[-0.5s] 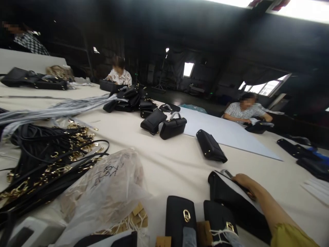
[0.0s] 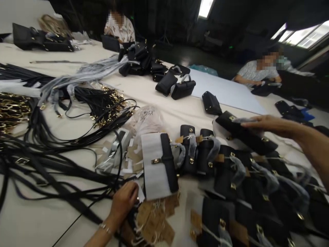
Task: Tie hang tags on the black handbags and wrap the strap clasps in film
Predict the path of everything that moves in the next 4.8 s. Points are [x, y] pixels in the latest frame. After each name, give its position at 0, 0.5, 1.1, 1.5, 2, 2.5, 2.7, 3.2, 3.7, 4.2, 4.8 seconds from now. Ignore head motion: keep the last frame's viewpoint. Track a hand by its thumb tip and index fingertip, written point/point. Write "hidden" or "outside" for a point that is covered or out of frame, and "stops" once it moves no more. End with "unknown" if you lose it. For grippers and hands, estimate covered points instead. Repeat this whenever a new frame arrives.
black handbag with film-wrapped handle: [230, 158] hidden outside outside outside stops
brown hang tag with white string: hidden hidden hidden hidden [120, 244] outside outside outside outside outside outside
left hand: [136, 188]/[136, 191] [134, 204]/[136, 203] [139, 202]/[141, 201] [149, 230]/[152, 219] outside/[122, 242] unknown

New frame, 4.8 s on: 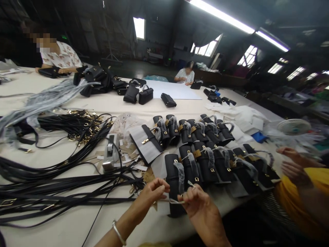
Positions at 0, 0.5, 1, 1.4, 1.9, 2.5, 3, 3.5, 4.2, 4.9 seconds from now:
black handbag with film-wrapped handle: [175, 183] [175, 183] [175, 183] [175, 183] [175, 183] [175, 183] [175, 183] [177, 177] [168, 170] [168, 162]
brown hang tag with white string: [180, 200] [182, 171] [183, 166] [181, 159] [177, 159] [175, 158] [172, 156] [159, 158] stops
left hand: [166, 185]/[167, 188] [176, 171]/[179, 173] [169, 165]/[168, 169] [167, 157]/[168, 158] [174, 163]/[176, 160] [173, 174]/[187, 171] [169, 160]/[174, 157] [154, 163]/[156, 164] [147, 185]/[148, 185] [145, 175]/[143, 180]
right hand: [198, 188]/[197, 195] [179, 174]/[176, 175] [181, 171]/[182, 172] [185, 159]/[181, 158] [179, 156]/[181, 158] [179, 157]/[182, 157] [176, 163]/[176, 161] [182, 162]/[186, 159] [175, 169]/[178, 158] [141, 185]/[141, 181]

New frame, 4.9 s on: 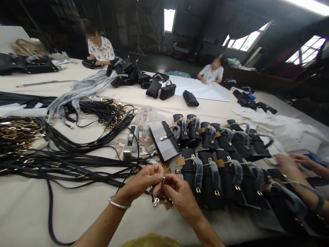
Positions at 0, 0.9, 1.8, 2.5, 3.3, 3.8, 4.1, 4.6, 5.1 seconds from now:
black handbag with film-wrapped handle: [164, 141] [164, 141] [164, 141] [164, 141] [165, 180] [157, 188] stops
brown hang tag with white string: [161, 183] [165, 182] [170, 167] [174, 162] [172, 188] [168, 189] [170, 189] [179, 183] [180, 166]
left hand: [165, 175]/[161, 179] [166, 177]/[164, 182] [167, 159]/[167, 165] [179, 136]/[178, 131] [162, 192]/[170, 176] [159, 182]/[157, 188] [160, 174]/[157, 178] [157, 162]/[154, 164] [163, 169]/[162, 176]
right hand: [161, 184]/[159, 179] [169, 177]/[167, 177] [179, 159]/[178, 161] [175, 159]/[172, 160] [168, 187]/[162, 184] [167, 190]/[166, 189] [173, 198]/[172, 188] [184, 186]/[173, 169] [179, 169]/[178, 176]

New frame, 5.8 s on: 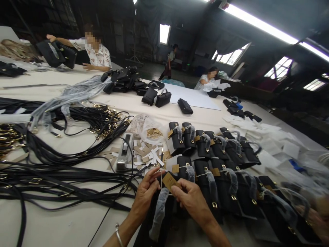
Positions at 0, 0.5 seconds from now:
brown hang tag with white string: [170, 182] [165, 187]
right hand: [172, 186]/[178, 196] [168, 194]/[172, 199]

